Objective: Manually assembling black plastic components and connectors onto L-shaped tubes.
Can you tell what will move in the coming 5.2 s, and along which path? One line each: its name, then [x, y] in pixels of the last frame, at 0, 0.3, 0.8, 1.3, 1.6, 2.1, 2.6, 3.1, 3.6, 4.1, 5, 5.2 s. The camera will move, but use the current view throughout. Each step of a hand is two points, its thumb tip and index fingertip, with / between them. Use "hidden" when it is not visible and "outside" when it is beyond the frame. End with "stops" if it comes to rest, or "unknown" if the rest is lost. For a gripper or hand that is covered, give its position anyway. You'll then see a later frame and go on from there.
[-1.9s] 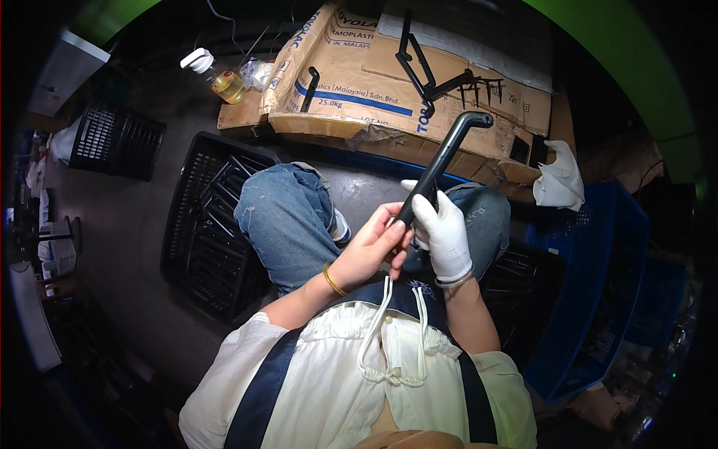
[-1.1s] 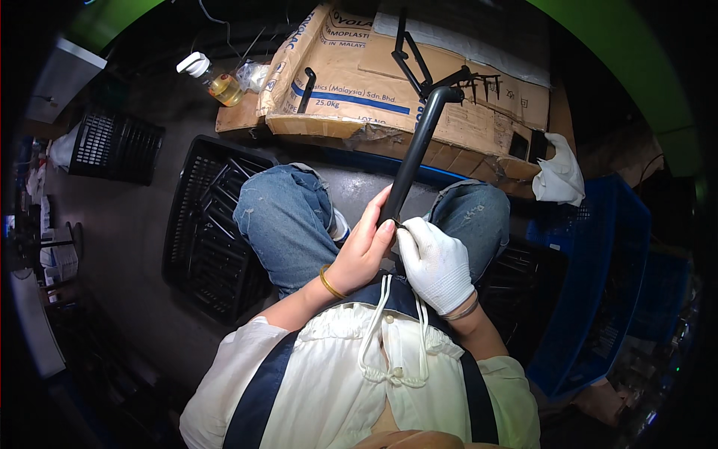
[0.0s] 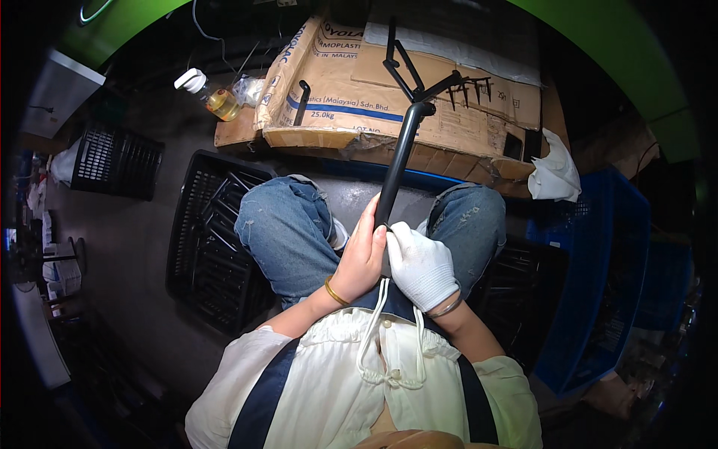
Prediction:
black L-shaped plastic tube: [393, 180] [391, 180] [392, 185] [407, 232] [373, 227] [375, 224] [377, 225] [380, 203] [363, 224] stops
small black trimming knife: [388, 229] [388, 229] [388, 229] [388, 228] [387, 227] [387, 225] [389, 227] [406, 217] [374, 230] [370, 238] [406, 220] [393, 216]
right hand: [390, 239]/[397, 241] [390, 237]/[396, 239] [389, 238]/[398, 240] [461, 179]/[462, 178] [379, 224]/[380, 220] [392, 233]/[392, 225] [394, 235]/[400, 234] [379, 213]/[386, 194] [383, 236]/[380, 232] [375, 245]/[373, 242] [388, 223]/[390, 214] [371, 216]/[371, 218]

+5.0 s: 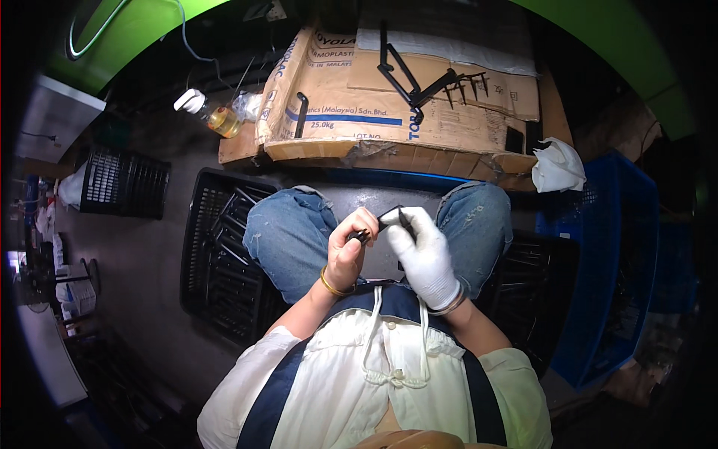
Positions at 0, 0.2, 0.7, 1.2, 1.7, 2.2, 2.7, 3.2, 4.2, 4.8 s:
black L-shaped plastic tube: [368, 230] [363, 232] [360, 239] [449, 205] [522, 220] [484, 201] [452, 182] [390, 200] [227, 253] [236, 255]
black L-shaped plastic tube: [302, 118] [302, 118] [302, 118] [302, 118] [302, 118] [300, 106] [406, 154] [439, 204] [409, 198] [401, 191]
left hand: [357, 244]/[367, 243] [350, 233]/[373, 220] [318, 166]/[343, 181] [362, 139]/[363, 138] [321, 114]/[313, 102] [319, 100]/[320, 96] [388, 130]/[395, 135] [395, 186]/[394, 195] [230, 249]/[228, 249] [245, 248]/[241, 255]
right hand: [388, 227]/[390, 219] [371, 222]/[372, 224] [372, 285]/[384, 274] [437, 230]/[440, 240] [504, 227]/[495, 230] [470, 213]/[463, 220] [436, 213]/[443, 219] [425, 194]/[426, 182] [449, 147]/[440, 159] [442, 148]/[441, 160]

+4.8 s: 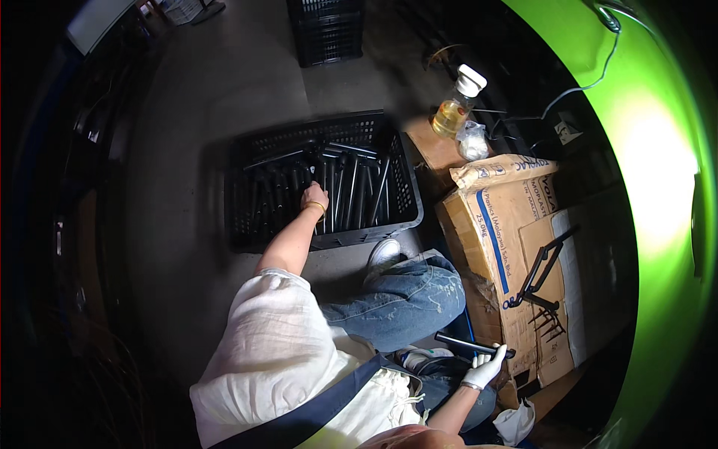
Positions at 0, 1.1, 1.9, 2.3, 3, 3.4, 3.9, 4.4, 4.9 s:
black L-shaped plastic tube: [313, 182] [328, 182] [312, 173] [306, 175] [301, 191] [306, 184] hidden hidden hidden
left hand: [325, 190]/[315, 186] [330, 189]/[324, 190] [315, 179]/[315, 177] [308, 183]/[301, 180] [303, 209]/[292, 198] [309, 202]/[300, 190] [335, 207]/[331, 200] [356, 208]/[336, 182] [310, 198]/[309, 192]

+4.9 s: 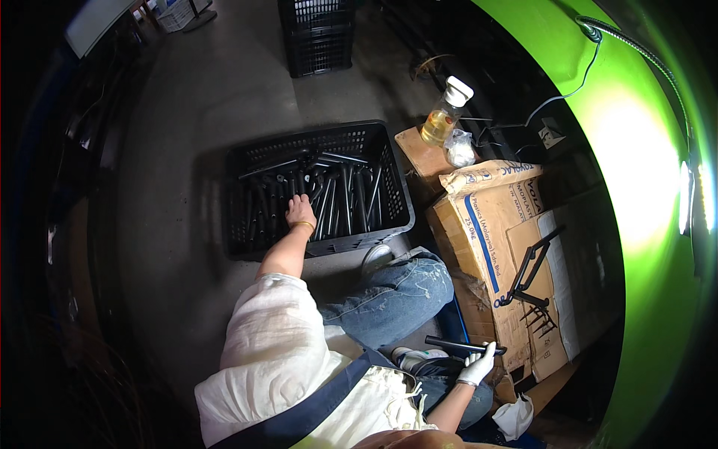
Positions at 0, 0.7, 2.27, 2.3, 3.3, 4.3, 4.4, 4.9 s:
black L-shaped plastic tube: [463, 347] [464, 350] [470, 359] [470, 359] [475, 351] [473, 362] [475, 354] [473, 342]
small black trimming knife: hidden hidden [492, 362] [491, 363] [443, 362] [428, 363] [442, 361] [439, 363]
left hand: [305, 205]/[304, 199] [333, 205]/[325, 189] [436, 374]/[451, 357] [436, 376]/[452, 357] [453, 331]/[456, 343] [453, 337]/[452, 351] [451, 334]/[454, 348] [447, 332]/[452, 335]
right hand: [496, 341]/[485, 345] [496, 348]/[486, 350] [489, 352]/[481, 347] [490, 353]/[481, 347] [447, 372]/[444, 371] [438, 371]/[435, 371] [448, 371]/[440, 368] [439, 366]/[438, 366]

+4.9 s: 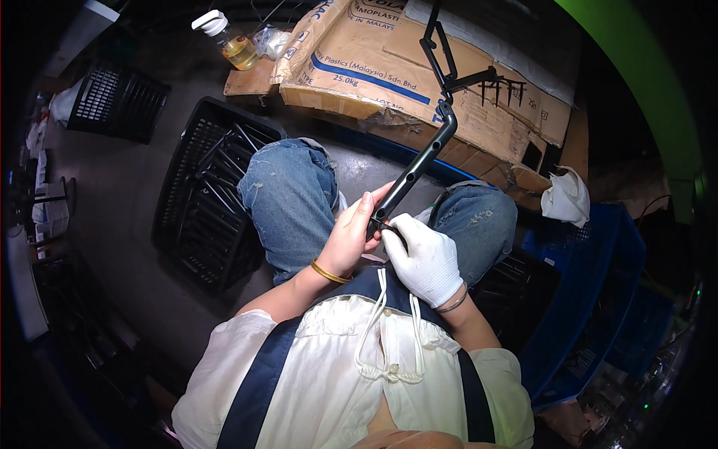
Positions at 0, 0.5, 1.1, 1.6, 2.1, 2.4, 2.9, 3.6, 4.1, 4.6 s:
black L-shaped plastic tube: [413, 174] [413, 174] [417, 177] [425, 180] [411, 179] [401, 171] [400, 172] [391, 168] stops
small black trimming knife: [389, 228] [390, 228] [385, 229] [429, 197] [424, 182] [395, 226] stops
left hand: [366, 192]/[389, 186] [366, 194]/[392, 189] [372, 197]/[393, 190] [401, 228]/[394, 202] [387, 219]/[404, 202] [385, 223]/[389, 188] [387, 224]/[390, 188] [386, 221]/[382, 184] stops
right hand: [389, 232]/[393, 231] [386, 234]/[394, 235] [392, 238]/[395, 239] [402, 194]/[409, 190] [420, 190]/[414, 190] [400, 233]/[403, 235] [402, 234]/[406, 235] [392, 235]/[398, 235] [392, 231]/[397, 232] [387, 243]/[394, 231]

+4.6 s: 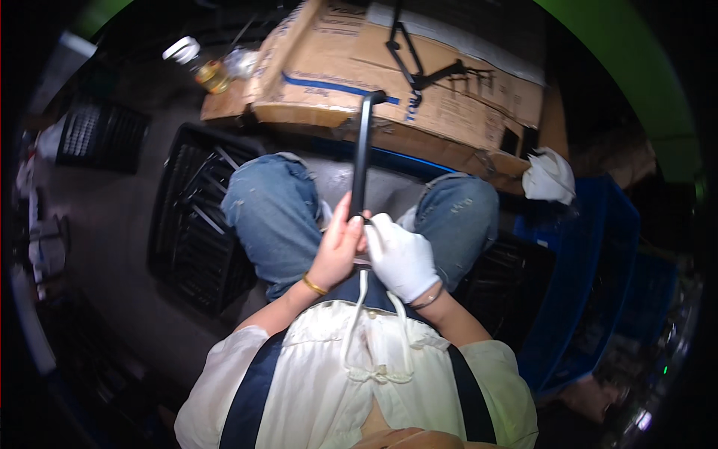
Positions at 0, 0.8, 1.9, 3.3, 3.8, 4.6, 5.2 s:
black L-shaped plastic tube: [360, 174] [343, 225] [363, 218] [360, 218] [330, 218] [330, 216] [299, 235]
small black trimming knife: [368, 221] hidden [373, 222] [358, 211] [347, 230] [371, 213] [347, 262]
left hand: [358, 221]/[351, 190] [331, 225]/[340, 228] [365, 224]/[372, 213] [345, 218]/[367, 220] [339, 232]/[334, 230] [320, 238]/[327, 235] [250, 165]/[267, 184]
right hand: [365, 244]/[370, 231] [364, 184]/[374, 185] [383, 229]/[380, 221] [354, 223]/[350, 214] [351, 238]/[352, 233] [356, 216]/[352, 210] [326, 274]/[336, 259]

